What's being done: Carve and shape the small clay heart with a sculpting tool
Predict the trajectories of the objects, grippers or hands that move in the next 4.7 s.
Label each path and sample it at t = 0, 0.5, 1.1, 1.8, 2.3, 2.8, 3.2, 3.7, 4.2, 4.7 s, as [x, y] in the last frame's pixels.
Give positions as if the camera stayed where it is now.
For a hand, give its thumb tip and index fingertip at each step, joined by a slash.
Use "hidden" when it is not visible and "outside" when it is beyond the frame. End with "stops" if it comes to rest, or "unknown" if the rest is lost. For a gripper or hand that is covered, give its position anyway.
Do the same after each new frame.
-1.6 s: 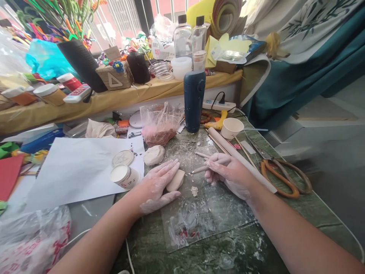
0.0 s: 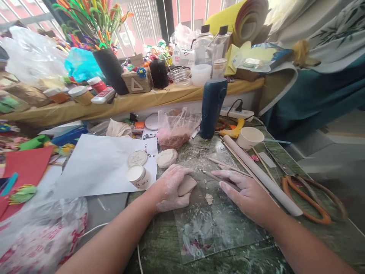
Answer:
small clay heart: [186, 185] [183, 183] [191, 183] stops
metal-tipped sculpting tool: [221, 180] [219, 176] [226, 193] [225, 198] [227, 190] [225, 192] [225, 191] [224, 190] [224, 192] [225, 188]
left hand: [185, 192]/[194, 175] [186, 191]/[192, 173] [194, 196]/[200, 173] [191, 197]/[202, 172] [194, 199]/[198, 168] [196, 199]/[200, 168] stops
right hand: [219, 184]/[210, 175] [220, 178]/[214, 175] [225, 196]/[215, 182] [226, 201]/[213, 187] [229, 193]/[215, 179] [223, 193]/[213, 184] [224, 191]/[212, 183] [222, 190]/[211, 183] [222, 191]/[210, 184] [223, 188]/[213, 182]

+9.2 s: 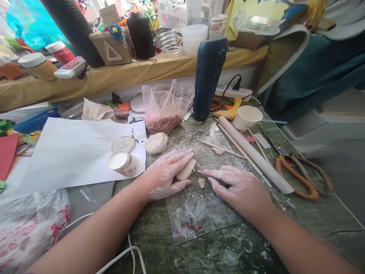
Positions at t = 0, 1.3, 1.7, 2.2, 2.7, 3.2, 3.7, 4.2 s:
metal-tipped sculpting tool: [217, 180] [215, 180] [215, 181] [212, 187] [214, 180] [213, 182] [214, 182] [211, 188]
right hand: [214, 178]/[202, 172] [213, 178]/[202, 172] [213, 179]/[201, 174] [210, 184]/[198, 179] [212, 178]/[200, 172] [210, 180]/[198, 175] [211, 180]/[199, 175] [207, 186]/[195, 180]

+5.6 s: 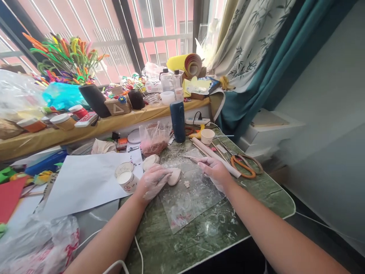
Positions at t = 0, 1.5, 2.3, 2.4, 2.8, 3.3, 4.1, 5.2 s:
metal-tipped sculpting tool: [197, 159] [198, 172] [198, 174] stops
left hand: [171, 177]/[175, 175] [176, 187]/[177, 164] [179, 185]/[179, 167] stops
right hand: [198, 165]/[194, 164] [196, 173]/[193, 170] [195, 175]/[191, 173] stops

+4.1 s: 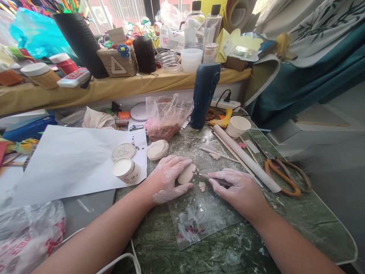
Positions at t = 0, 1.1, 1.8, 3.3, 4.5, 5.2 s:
small clay heart: [186, 174] [187, 173] [187, 174] [187, 174] [190, 167] [189, 168]
metal-tipped sculpting tool: [216, 180] [217, 177] [216, 178] [217, 180] [219, 170] [216, 178]
left hand: [192, 186]/[194, 163] [192, 186]/[194, 162] [192, 186]/[195, 163] [192, 184]/[196, 164] [191, 182]/[198, 177] [191, 177]/[191, 180]
right hand: [213, 180]/[206, 176] [214, 178]/[207, 173] [213, 179]/[206, 174] [214, 181]/[207, 176] [218, 173]/[213, 168] [213, 180]/[206, 177]

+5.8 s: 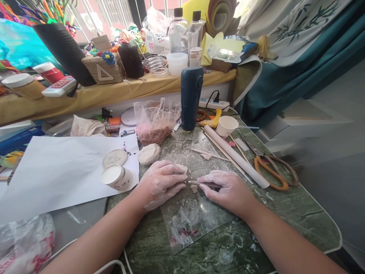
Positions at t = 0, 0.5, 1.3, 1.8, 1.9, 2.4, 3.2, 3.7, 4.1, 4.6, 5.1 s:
metal-tipped sculpting tool: [204, 184] [211, 167] [211, 171] [209, 170] [209, 170] [211, 169] [210, 170] [205, 177] stops
left hand: [184, 186]/[190, 180] [188, 185]/[186, 188] [185, 188]/[183, 161] [183, 186]/[186, 167] [183, 186]/[187, 167] [183, 186]/[187, 168] [183, 187]/[186, 170] [183, 185]/[189, 173] stops
right hand: [203, 187]/[196, 184] [212, 168]/[208, 167] [210, 171]/[205, 168] [210, 171]/[205, 168] [210, 171]/[205, 168] [210, 170]/[206, 166] [211, 171]/[206, 168] [207, 178]/[199, 176] stops

